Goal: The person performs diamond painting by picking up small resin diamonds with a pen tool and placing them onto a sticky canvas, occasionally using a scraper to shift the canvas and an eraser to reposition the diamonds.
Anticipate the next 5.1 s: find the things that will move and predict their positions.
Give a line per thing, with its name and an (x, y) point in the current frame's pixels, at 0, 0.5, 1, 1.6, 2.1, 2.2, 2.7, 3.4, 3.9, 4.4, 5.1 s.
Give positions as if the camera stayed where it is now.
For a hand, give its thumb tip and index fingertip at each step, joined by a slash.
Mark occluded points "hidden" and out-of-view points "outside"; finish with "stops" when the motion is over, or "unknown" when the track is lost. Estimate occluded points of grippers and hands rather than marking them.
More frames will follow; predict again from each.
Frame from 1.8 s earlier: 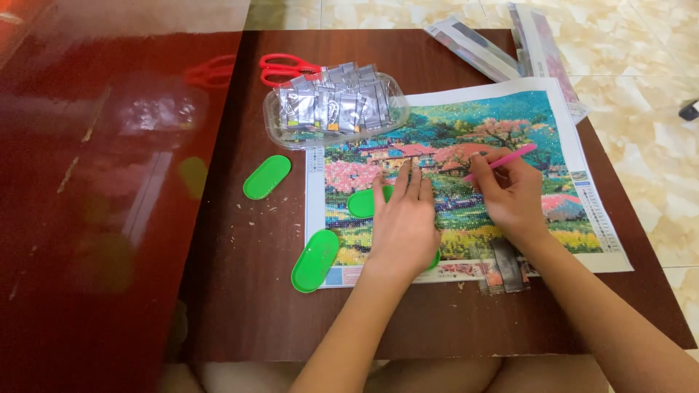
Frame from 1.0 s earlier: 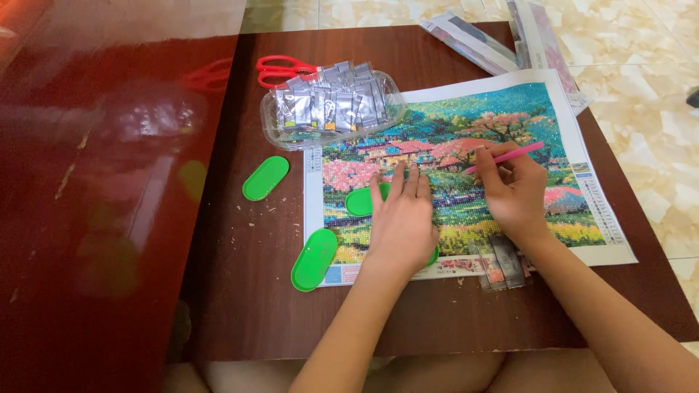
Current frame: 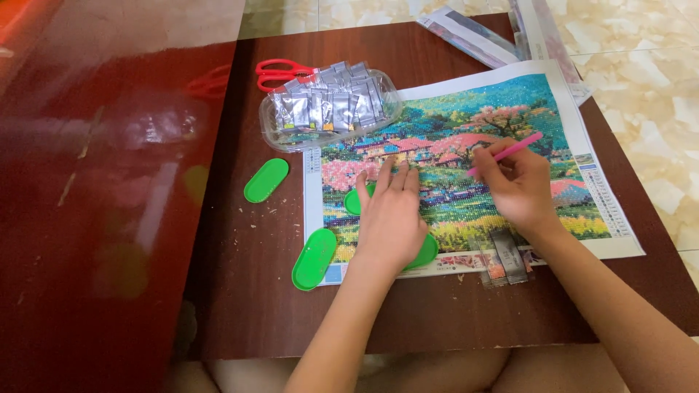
pink diamond painting pen: (506, 153) (498, 164) (499, 166) (497, 167) (497, 166) (497, 166) (537, 154) (509, 160) (503, 161) (530, 132) (407, 71)
left hand: (400, 215)/(411, 172) (405, 217)/(419, 179) (406, 219)/(419, 179) (407, 219)/(418, 178) (409, 219)/(419, 178) (409, 218)/(418, 178) (410, 223)/(424, 181) (419, 247)/(421, 198) (419, 237)/(425, 191) (461, 208)/(445, 183) (359, 165)/(352, 133)
right hand: (477, 150)/(473, 166) (471, 162)/(469, 177) (471, 161)/(469, 176) (467, 163)/(470, 177) (466, 161)/(469, 178) (467, 160)/(469, 179) (512, 143)/(503, 161) (483, 152)/(481, 185) (474, 166)/(476, 182) (507, 124)/(493, 147) (386, 68)/(387, 87)

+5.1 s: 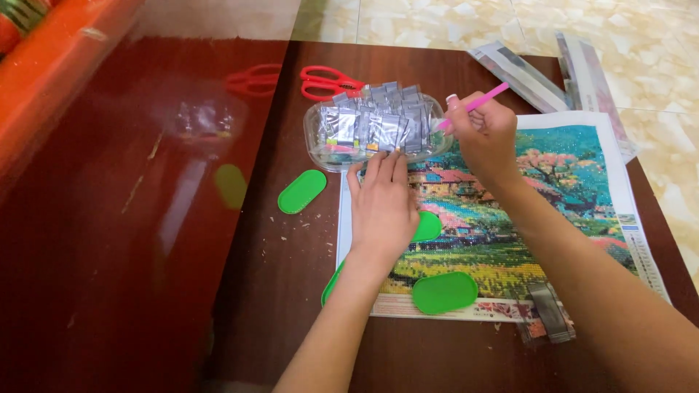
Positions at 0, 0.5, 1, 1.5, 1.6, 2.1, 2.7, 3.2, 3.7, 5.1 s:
pink diamond painting pen: (473, 106) (442, 123) (437, 126) (511, 125) (543, 146) (556, 202) (529, 201) (650, 238) (698, 316) (689, 307)
left hand: (404, 192)/(403, 159) (402, 192)/(404, 162) (401, 191)/(404, 161) (401, 191)/(405, 160) (403, 194)/(408, 158) (463, 249)/(482, 221) (462, 250)/(476, 219) (486, 274)/(494, 230) (493, 311)/(486, 270) (496, 255)/(490, 216)
right hand: (452, 99)/(448, 118) (422, 127)/(426, 132) (417, 128)/(421, 134) (479, 124)/(480, 139) (516, 144)/(513, 157) (534, 194)/(528, 204) (500, 204)/(511, 209) (625, 225)/(622, 229) (671, 289)/(657, 304) (670, 284)/(653, 295)

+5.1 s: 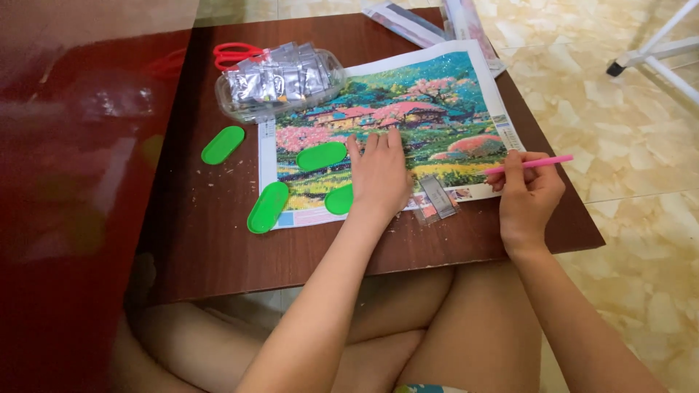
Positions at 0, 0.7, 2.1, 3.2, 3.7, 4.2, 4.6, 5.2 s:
pink diamond painting pen: (528, 164) (529, 160) (523, 159) (487, 203) (483, 203) (484, 204) (480, 202) (478, 203)
green oval tray: (341, 200) (341, 200) (341, 200) (341, 200) (356, 196) (230, 118) (273, 178) (285, 167)
left hand: (403, 169)/(392, 138) (412, 141)/(401, 140) (394, 145)/(390, 143) (316, 224)/(311, 202) (363, 210)/(343, 184) (245, 149)/(252, 137) (288, 190)/(258, 175) (300, 179)/(270, 164)
right hand: (514, 150)/(506, 163) (510, 151)/(509, 154) (506, 148)/(496, 161) (441, 210)/(470, 195) (439, 204)/(463, 193) (441, 206)/(463, 195) stops

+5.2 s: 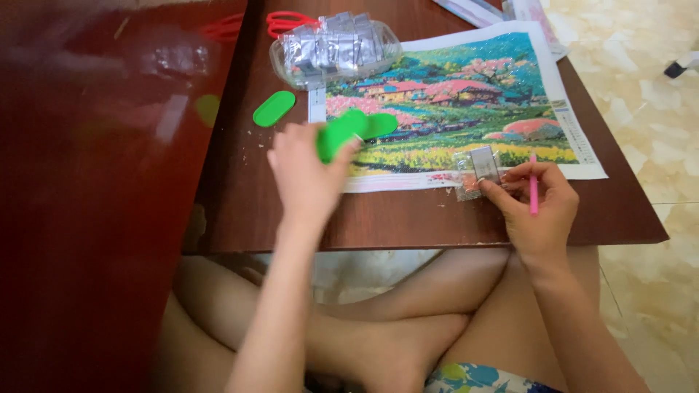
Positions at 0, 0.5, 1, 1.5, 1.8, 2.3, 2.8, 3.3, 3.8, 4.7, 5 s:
pink diamond painting pen: (533, 184) (532, 189) (528, 189) (528, 188) (529, 186) (389, 136) (361, 151) (371, 139) (349, 85) (409, 84) (428, 74)
green oval tray: (341, 133) (263, 98) (262, 109) (251, 92) (288, 137) (299, 148) (303, 153) (305, 152) (295, 84) (349, 69) (369, 48)
green oval tray: (274, 108) (274, 108) (274, 108) (274, 108) (274, 108) (274, 108) (274, 108) (274, 108) (275, 111) (351, 113) (352, 112)
left hand: (353, 148)/(325, 130) (257, 92)/(272, 117) (261, 112)/(256, 124) (259, 102)/(258, 123) (279, 156)/(276, 130) (276, 149)/(293, 130) (278, 153)/(303, 132) (285, 156)/(303, 134) (295, 133)/(255, 106) (362, 134)/(304, 82) (363, 136)/(311, 81)
right hand: (488, 185)/(511, 177) (481, 187)/(511, 177) (478, 187)/(509, 177) (477, 188)/(509, 178) (475, 184)/(507, 178) (351, 122)/(345, 138) (344, 151)/(352, 165) (336, 143)/(331, 161) (316, 94)/(315, 104) (378, 82)/(378, 72) (393, 66)/(391, 61)

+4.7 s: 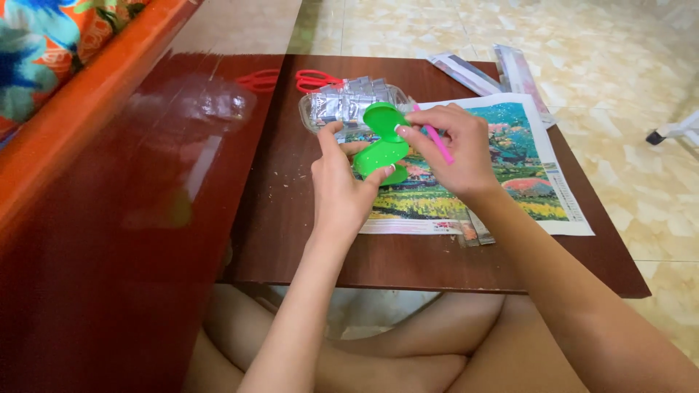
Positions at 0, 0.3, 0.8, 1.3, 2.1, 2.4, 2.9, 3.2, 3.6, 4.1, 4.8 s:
pink diamond painting pen: (433, 133) (452, 127) (469, 189) (443, 211) (533, 224) (534, 227) (536, 232) (537, 233) (493, 239) (475, 217) (454, 191)
green oval tray: (387, 121) (409, 108) (430, 165) (391, 222) stops
green oval tray: (381, 156) (385, 156) (319, 165) (303, 172) (303, 172) hidden hidden hidden hidden hidden hidden
green oval tray: (338, 208) (338, 208) (338, 208) (338, 208) (336, 200) (312, 170) (295, 164) stops
packet of pink resin diamonds: hidden hidden hidden (497, 225) (497, 208) (497, 203) (498, 203) (498, 204) (440, 219) (424, 204) (400, 194)
left hand: (388, 173)/(339, 126) (390, 176)/(347, 126) (328, 181)/(294, 150) (363, 200)/(352, 179) (343, 216)/(306, 189) (317, 186)/(286, 151) (296, 178)/(274, 149) (289, 175)/(273, 152) (422, 215)/(414, 191) (404, 202)/(410, 185) (385, 199)/(376, 176)
right hand: (405, 130)/(406, 122) (421, 119)/(419, 114) (441, 166)/(440, 173) (418, 209)/(420, 190) (496, 215)/(518, 202) (500, 209)/(515, 203) (500, 210)/(513, 204) (499, 212)/(514, 204) (449, 231)/(456, 210) (453, 208)/(426, 199) (410, 197)/(430, 167)

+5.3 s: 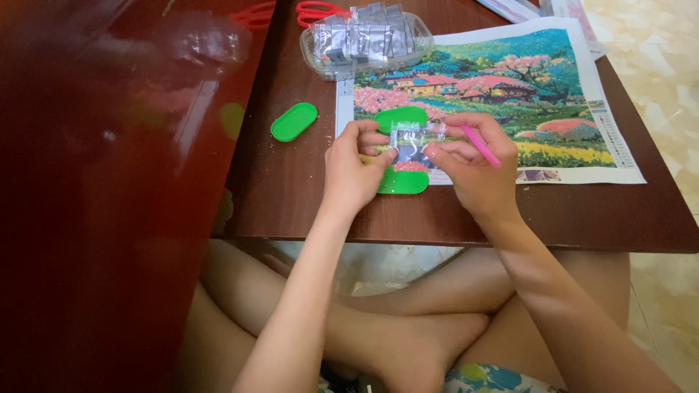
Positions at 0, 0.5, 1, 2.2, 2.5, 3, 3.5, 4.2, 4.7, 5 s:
pink diamond painting pen: (479, 144) (469, 153) (472, 150) (463, 157) (467, 158) (467, 157) (478, 157) (476, 124) (524, 131) (519, 167)
packet of pink resin diamonds: (414, 150) (417, 152) (416, 152) (415, 155) (417, 154) (419, 155) (425, 152) (390, 47) (366, 46) hidden
left hand: (391, 157)/(378, 131) (392, 158)/(383, 134) (395, 166)/(387, 138) (392, 166)/(387, 140) (396, 165)/(388, 137) (396, 165)/(392, 137) (396, 157)/(392, 127) (353, 65)/(376, 51) (325, 73)/(347, 56) (334, 153)/(346, 135)
right hand: (427, 150)/(449, 119) (413, 164)/(440, 124) (420, 161)/(443, 129) (416, 171)/(431, 141) (418, 170)/(437, 140) (416, 168)/(434, 141) (424, 165)/(446, 141) (462, 102)/(454, 112) (492, 122)/(481, 117) (493, 154)/(477, 149)

